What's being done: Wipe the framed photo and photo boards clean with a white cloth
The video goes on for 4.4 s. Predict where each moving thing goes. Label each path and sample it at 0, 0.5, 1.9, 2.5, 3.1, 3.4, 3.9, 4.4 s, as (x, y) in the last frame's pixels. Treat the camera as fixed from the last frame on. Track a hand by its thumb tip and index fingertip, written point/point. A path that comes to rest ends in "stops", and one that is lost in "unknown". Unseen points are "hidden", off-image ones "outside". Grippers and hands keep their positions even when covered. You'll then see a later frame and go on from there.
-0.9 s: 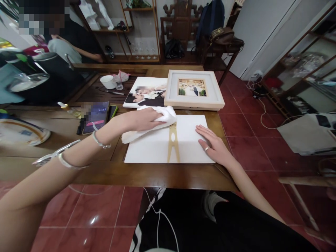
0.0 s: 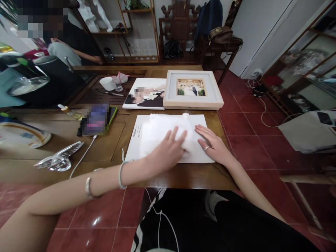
white cloth: (165, 133) (165, 129) (174, 157) (179, 155) (171, 130) (134, 156) (115, 146) (114, 151)
photo board with white back and gold stand: (171, 139) (171, 139) (171, 139) (171, 139) (171, 139) (171, 139) (172, 143) (181, 166)
left hand: (179, 153)/(180, 151) (179, 145)/(181, 142) (191, 176)/(192, 167) (195, 174)/(193, 172) (180, 143)/(183, 145) (133, 175)/(140, 184) (118, 165)/(119, 169) (122, 162)/(125, 160)
right hand: (198, 140)/(193, 129) (198, 140)/(192, 129) (199, 139)/(192, 129) (204, 135)/(198, 122) (201, 137)/(194, 132) (196, 143)/(189, 133) (169, 189)/(167, 153) (190, 185)/(186, 179)

